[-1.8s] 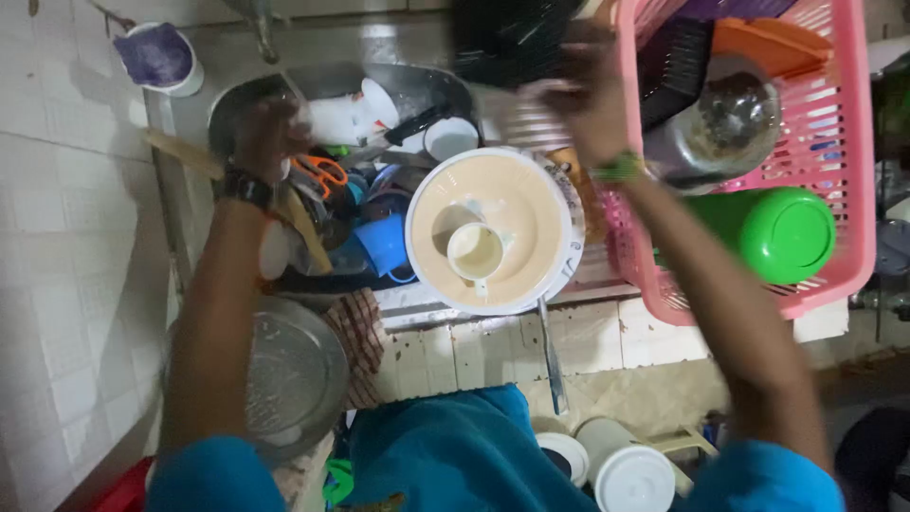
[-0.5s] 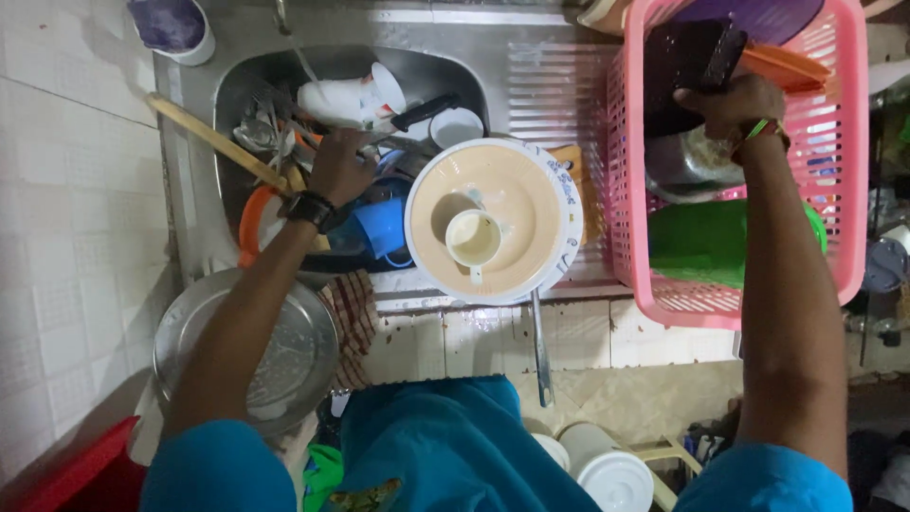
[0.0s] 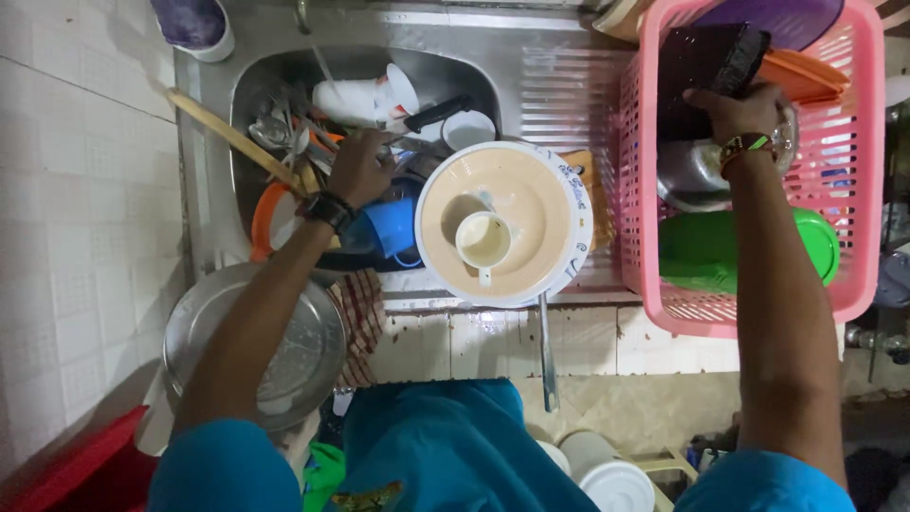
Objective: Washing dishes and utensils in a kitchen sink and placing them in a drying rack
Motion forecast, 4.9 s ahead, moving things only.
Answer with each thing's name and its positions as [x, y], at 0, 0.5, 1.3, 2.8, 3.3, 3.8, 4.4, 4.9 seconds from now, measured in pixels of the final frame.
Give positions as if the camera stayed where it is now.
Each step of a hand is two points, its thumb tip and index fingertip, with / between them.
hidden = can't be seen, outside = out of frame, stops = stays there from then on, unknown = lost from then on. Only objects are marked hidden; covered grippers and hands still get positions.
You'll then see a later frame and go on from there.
floral patterned mug: [482, 240] [482, 240] [482, 240] [501, 241] [490, 241] [483, 241] [488, 225] [367, 85]
left hand: [392, 159]/[391, 137] [400, 197]/[387, 205] [395, 218]/[376, 228] [455, 237]/[436, 244] [427, 151]/[399, 145] [371, 135]/[356, 139] [385, 153]/[394, 145] [342, 82]/[351, 52]
right hand: [684, 98]/[717, 95] [671, 86]/[769, 91] [530, 154]/[551, 109] [505, 222]/[502, 214] [499, 221]/[499, 213] [494, 221]/[491, 216] [500, 213]/[494, 197] [389, 90]/[387, 80]

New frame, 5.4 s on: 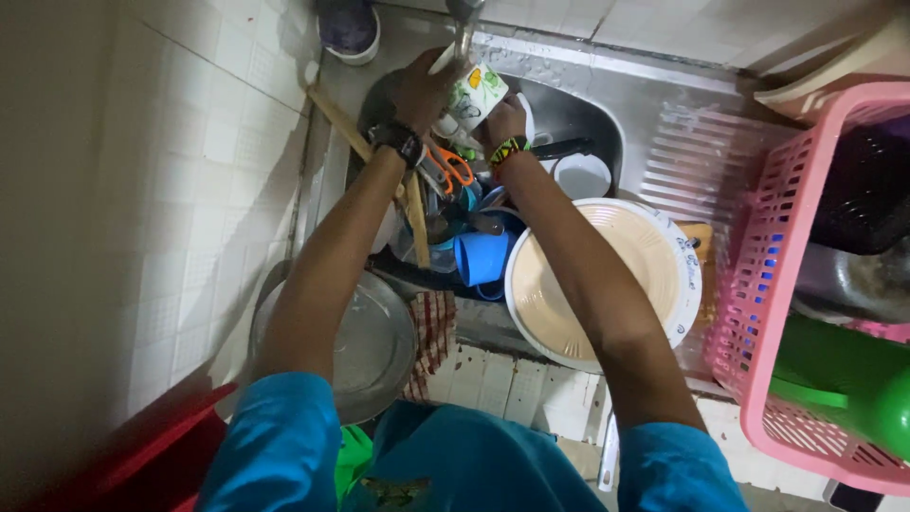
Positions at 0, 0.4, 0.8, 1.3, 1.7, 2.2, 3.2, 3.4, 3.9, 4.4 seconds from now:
floral patterned mug: [475, 95] [475, 97] [449, 106] [472, 110] [475, 91] [468, 120] [463, 95] [457, 105] [465, 103] [466, 100]
left hand: [464, 61]/[455, 57] [470, 67]/[462, 59] [437, 78]/[443, 58] [470, 116]/[463, 95] [474, 121]/[462, 78] [450, 85]/[444, 58] [431, 83]/[449, 66] [433, 96]/[452, 84] [473, 109]/[460, 85] [469, 124]/[457, 99]
right hand: [483, 106]/[486, 94] [511, 64]/[476, 66] [479, 67]/[475, 75] [495, 52]/[484, 53] [495, 68]/[499, 65] [472, 82]/[473, 83] [474, 118]/[475, 112] [460, 133]/[460, 133] [443, 111]/[436, 76] [473, 113]/[466, 100]

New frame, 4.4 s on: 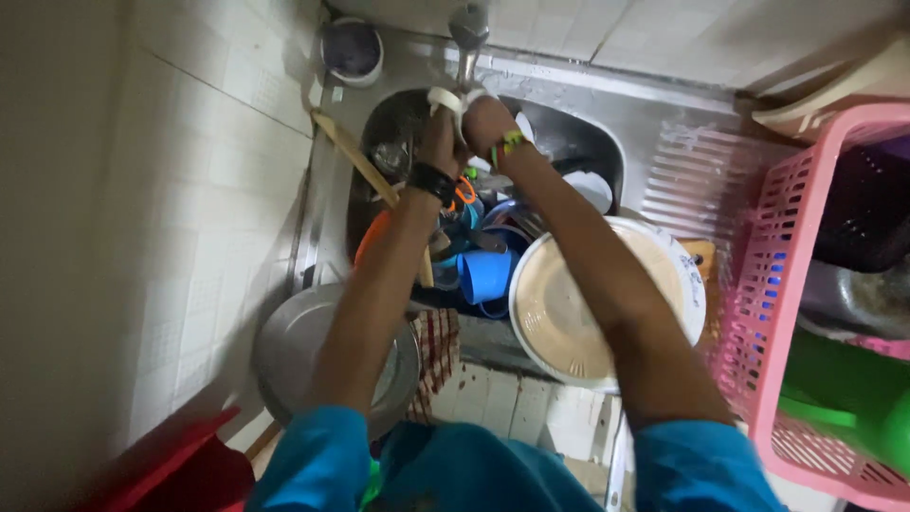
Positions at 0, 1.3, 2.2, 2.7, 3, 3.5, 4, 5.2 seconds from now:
left hand: [470, 138]/[458, 114] [430, 86]/[449, 82] [465, 132]/[447, 105] [441, 110]/[438, 113] [436, 118]/[427, 127] [427, 100]/[443, 110] [468, 102]/[470, 105] [443, 103]/[445, 75]
right hand: [473, 128]/[466, 115] [467, 117]/[477, 76] [492, 113]/[507, 110] [479, 117]/[475, 113] [460, 107]/[459, 112] [492, 103]/[496, 87] [481, 149]/[485, 86] [474, 137]/[471, 64]

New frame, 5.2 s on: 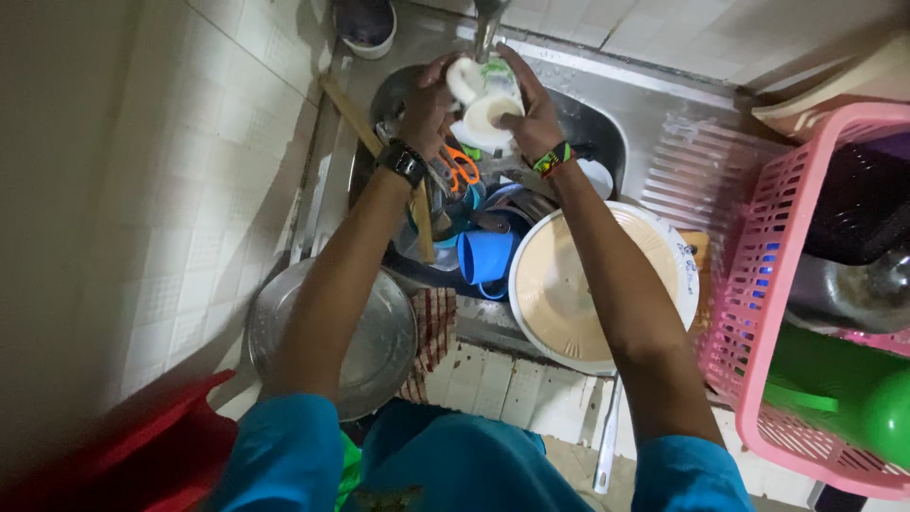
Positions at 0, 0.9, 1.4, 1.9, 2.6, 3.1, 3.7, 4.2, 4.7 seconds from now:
floral patterned mug: [488, 102] [469, 104] [474, 96] [511, 99] [482, 85] [480, 93] [509, 108] outside [815, 305]
left hand: [466, 87]/[470, 59] [469, 143]/[453, 90] [476, 125]/[475, 92] [512, 140]/[494, 74] [469, 121]/[468, 57] [476, 86]/[477, 68] [495, 70]/[498, 74] [454, 114]/[462, 95] [467, 171]/[473, 156]
right hand: [495, 122]/[499, 49] [460, 136]/[485, 77] [501, 115]/[468, 83] [508, 136]/[515, 112] [485, 126]/[507, 56] [494, 72]/[464, 113] [480, 141]/[536, 74] [877, 315]/outside [773, 331]/[826, 268]

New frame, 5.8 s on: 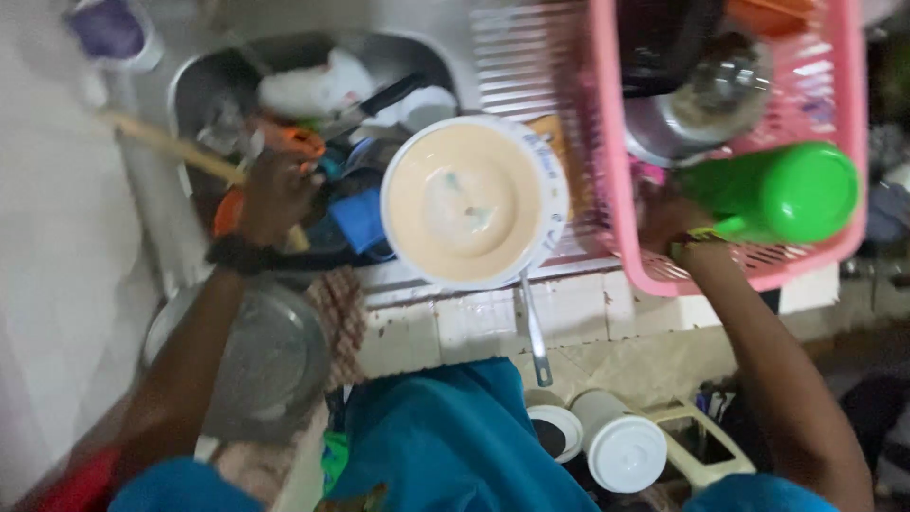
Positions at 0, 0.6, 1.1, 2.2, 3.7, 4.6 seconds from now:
floral patterned mug: [654, 199] [639, 217] stops
plain white mug: [296, 94] [296, 94] [315, 106] [238, 82] [259, 76] [270, 82]
left hand: [315, 182]/[306, 158] [372, 211]/[374, 198] [323, 135]/[308, 82] [259, 121]/[198, 62] [292, 106]/[239, 58] [252, 113]/[225, 54]
right hand: [629, 207]/[645, 165] [492, 245]/[529, 197] [511, 256]/[537, 216] [417, 194]/[428, 152] [278, 67]/[283, 53] [263, 85]/[250, 77]

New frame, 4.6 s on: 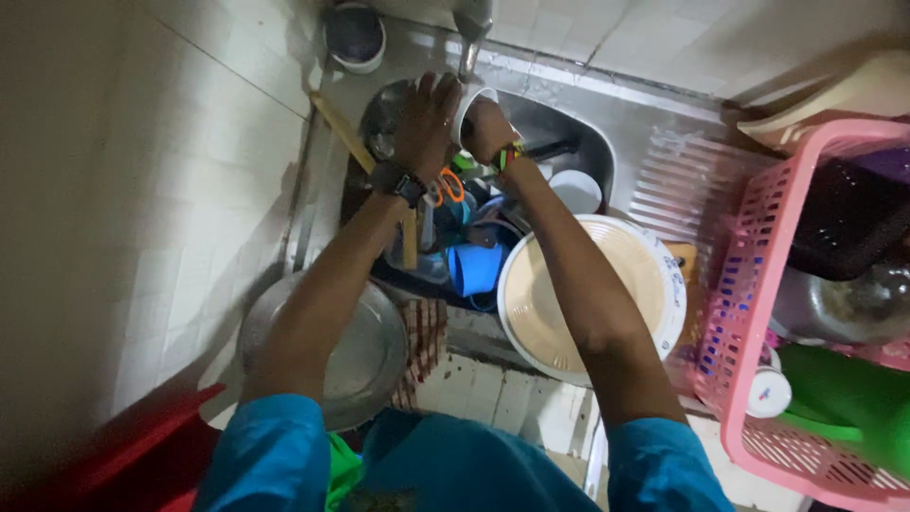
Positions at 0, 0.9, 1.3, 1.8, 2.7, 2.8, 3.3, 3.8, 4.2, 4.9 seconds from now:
plain white mug: [472, 117] [462, 139] [447, 120] [455, 133] [491, 112] [484, 113] [451, 124] [504, 112] [452, 115] [431, 120]
left hand: [447, 137]/[458, 86] [450, 167]/[470, 96] [448, 141]/[430, 87] [451, 116]/[455, 112] [450, 84]/[466, 103] [450, 92]/[453, 89] [430, 122]/[423, 102] [469, 98]/[472, 102] [458, 117]/[443, 103] [437, 139]/[409, 83]
right hand: [464, 116]/[456, 105] [481, 155]/[467, 129] [460, 120]/[464, 120] [463, 102]/[470, 113] [487, 129]/[504, 96] [484, 133]/[497, 104] [468, 118]/[470, 103] [528, 98]/[525, 101] [475, 96]/[479, 84] [420, 135]/[461, 109]

